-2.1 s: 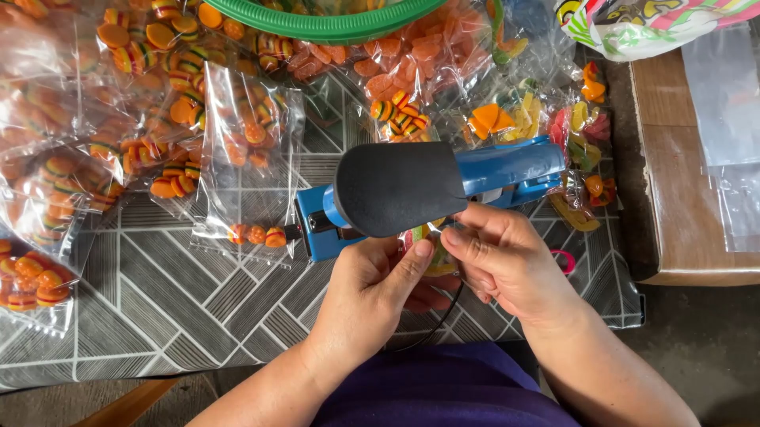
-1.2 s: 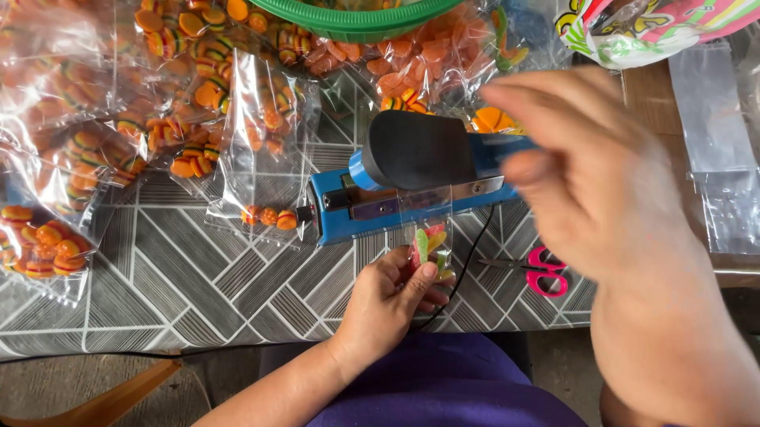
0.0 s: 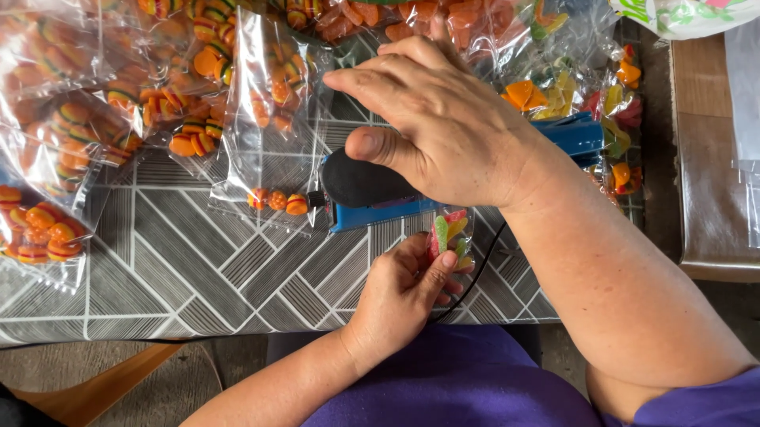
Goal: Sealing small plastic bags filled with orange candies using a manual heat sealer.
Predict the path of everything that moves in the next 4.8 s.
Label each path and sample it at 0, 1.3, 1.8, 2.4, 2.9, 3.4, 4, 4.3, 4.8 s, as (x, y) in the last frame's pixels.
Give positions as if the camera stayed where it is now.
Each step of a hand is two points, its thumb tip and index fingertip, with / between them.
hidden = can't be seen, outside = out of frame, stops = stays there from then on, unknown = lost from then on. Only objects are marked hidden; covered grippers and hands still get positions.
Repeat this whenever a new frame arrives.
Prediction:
blue heat sealer arm with black handle: (404, 180) (401, 182) (407, 182) (508, 149) stops
small clear bag with multicolored gummies: (450, 235) (449, 236) (447, 235) (448, 232) (449, 231) (451, 234) (453, 238) (465, 241) (473, 225)
left hand: (453, 255)/(456, 255) (452, 254)/(457, 253) (457, 254)/(458, 248) (466, 268)/(462, 249) (467, 269)/(464, 247) (446, 278)/(453, 269) (468, 278)/(466, 234) (476, 278)/(454, 199) (475, 264)/(462, 171)
right hand: (357, 149)/(330, 80) (343, 148)/(325, 95) (343, 152)/(338, 85) (634, 155)/(650, 59) (488, 224)/(486, 175) (445, 241)/(397, 186) (509, 214)/(495, 182) (484, 233)/(462, 221) (496, 196)/(477, 195)

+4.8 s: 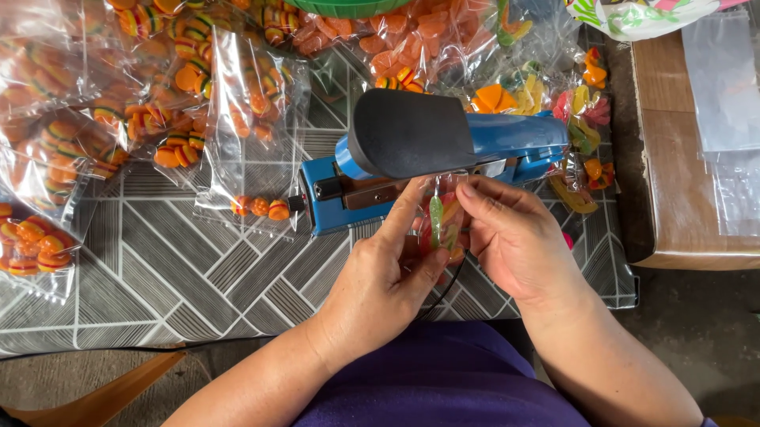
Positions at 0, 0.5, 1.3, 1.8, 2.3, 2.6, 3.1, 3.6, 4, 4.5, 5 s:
small clear bag with multicolored gummies: (442, 219) (436, 231) (422, 279) (463, 247) (482, 232) (461, 231) (475, 246) (480, 241) (484, 237) (469, 232) (513, 242)
handful of orange triangular candies: hidden hidden hidden hidden hidden hidden hidden hidden outside outside (626, 197)
left hand: (444, 256)/(428, 168) (431, 268)/(422, 181) (395, 186)/(400, 191) (434, 230)/(460, 239) (473, 232)/(478, 232) (456, 231)/(451, 238) (454, 232)/(467, 226) (467, 249)/(485, 229) (469, 224)/(475, 220) (455, 229)/(469, 231) (497, 219)/(498, 233)
right hand: (463, 191)/(446, 190) (460, 203)/(433, 179) (420, 245)/(407, 257) (470, 236)/(479, 254) (506, 209)/(499, 225) (468, 227)/(512, 245) (511, 154)/(489, 123) outside outside outside (607, 206)/(624, 156)

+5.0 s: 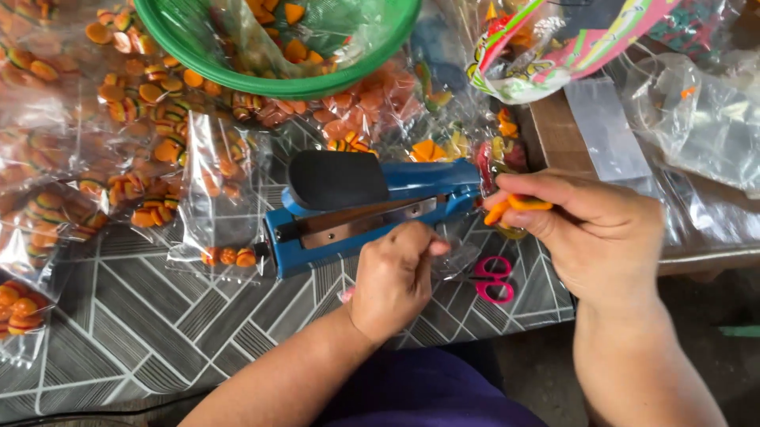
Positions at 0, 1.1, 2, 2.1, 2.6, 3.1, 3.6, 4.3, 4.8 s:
small clear bag with multicolored gummies: (451, 257) (432, 240) (430, 236) (432, 236) (437, 235) (444, 253) (371, 266) (386, 274) (385, 286)
handful of orange triangular candies: (513, 208) (457, 217) (468, 204) (459, 214) (440, 231) (447, 251) (366, 246) (384, 260) (392, 278)
left hand: (436, 240)/(438, 252) (427, 232)/(435, 231) (416, 233)/(427, 229) (419, 234)/(428, 223) (431, 244)/(435, 219) (444, 287)/(442, 242) (390, 272)/(381, 261) (397, 280)/(392, 248) (381, 268)/(391, 259)
right hand: (502, 216)/(506, 179) (473, 205)/(441, 193) (465, 202)/(446, 180) (474, 215)/(442, 192) (457, 216)/(445, 209) (469, 235)/(465, 237) (417, 244)/(416, 240) (410, 244)/(403, 239) (428, 248)/(412, 247)

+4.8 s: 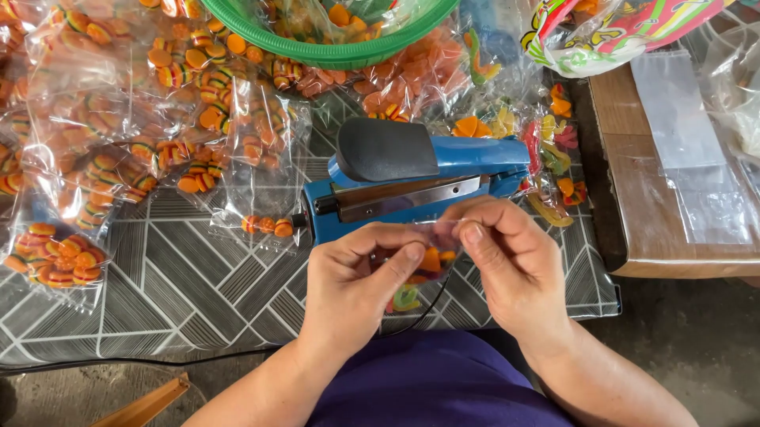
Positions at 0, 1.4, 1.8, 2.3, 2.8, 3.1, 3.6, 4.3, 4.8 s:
blue heat sealer arm with black handle: (427, 153) (427, 153) (427, 153) (427, 153) (427, 153) (427, 153) (393, 176) (391, 186) (391, 187)
small clear bag with multicolored gummies: (422, 267) (409, 253) (407, 264) (411, 266) (413, 261) (416, 252) stops
handful of orange triangular candies: (430, 260) (403, 220) (393, 225) (401, 226) (400, 224) (409, 219) stops
left hand: (419, 248)/(429, 239) (422, 244)/(426, 246) (418, 243)/(418, 254) (422, 250)/(427, 246) (423, 242)/(430, 239) stops
right hand: (471, 230)/(453, 228) (395, 265)/(406, 201) (379, 289)/(392, 199) (369, 254)/(391, 199) (384, 267)/(399, 208) (514, 169)/(492, 148) (381, 125)/(426, 157) (356, 138)/(386, 167) (359, 137)/(396, 158)

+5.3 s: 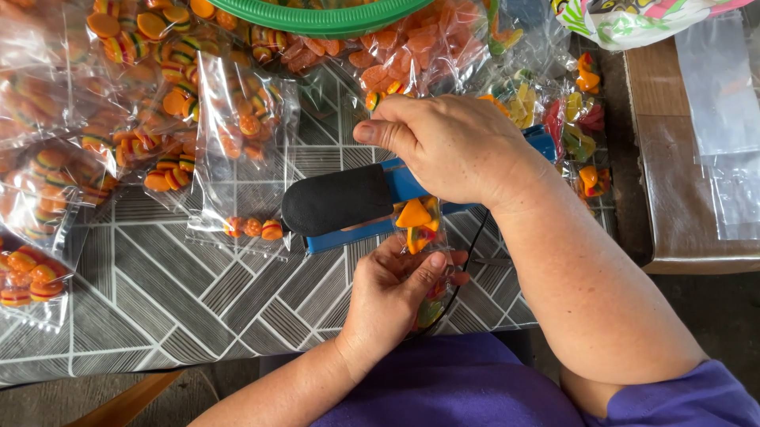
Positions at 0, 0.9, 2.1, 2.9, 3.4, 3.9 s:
blue heat sealer arm with black handle: (397, 186) (396, 187) (409, 178) (449, 179) (399, 190) (398, 184)
small clear bag with multicolored gummies: (424, 251) (424, 253) (424, 257) (423, 258) (424, 270) (426, 276)
left hand: (440, 257)/(442, 241) (441, 258)/(440, 242) (446, 264)/(441, 241) (421, 244)/(434, 241) (419, 242)/(426, 251) (427, 250)/(436, 239)
right hand: (359, 128)/(399, 151) (367, 127)/(366, 125) (383, 112)/(387, 120) (599, 211)/(536, 134) (236, 211)/(252, 177) (233, 181)/(259, 175)

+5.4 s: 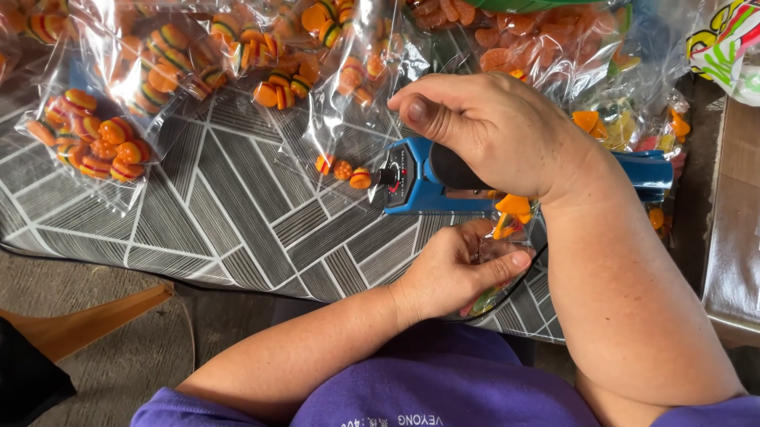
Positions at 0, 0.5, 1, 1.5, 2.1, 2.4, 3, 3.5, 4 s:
blue heat sealer arm with black handle: (499, 172) (496, 170) (495, 169) (496, 167) (505, 174) (574, 155) (612, 156) stops
small clear bag with multicolored gummies: (502, 249) (502, 247) (504, 247) (503, 247) (499, 252) (501, 248) (499, 249) (504, 254) (532, 250)
handful of orange triangular candies: (512, 212) (511, 213) (512, 213) (512, 211) (508, 213) (512, 207) (508, 209) (508, 214) (543, 210)
left hand: (524, 258)/(526, 243) (524, 258)/(525, 244) (524, 258)/(526, 244) (521, 258)/(525, 242) (532, 252)/(527, 258) (508, 242)/(523, 230) (503, 240)/(521, 242) (506, 240)/(513, 259) (536, 239)/(539, 255)
right hand: (407, 103)/(392, 114) (405, 105)/(392, 111) (406, 105)/(393, 111) (403, 105)/(393, 112) (411, 95)/(406, 103) (585, 55)/(481, 52) (597, 243)/(602, 228) (560, 233)/(553, 203) (704, 222)/(696, 209)

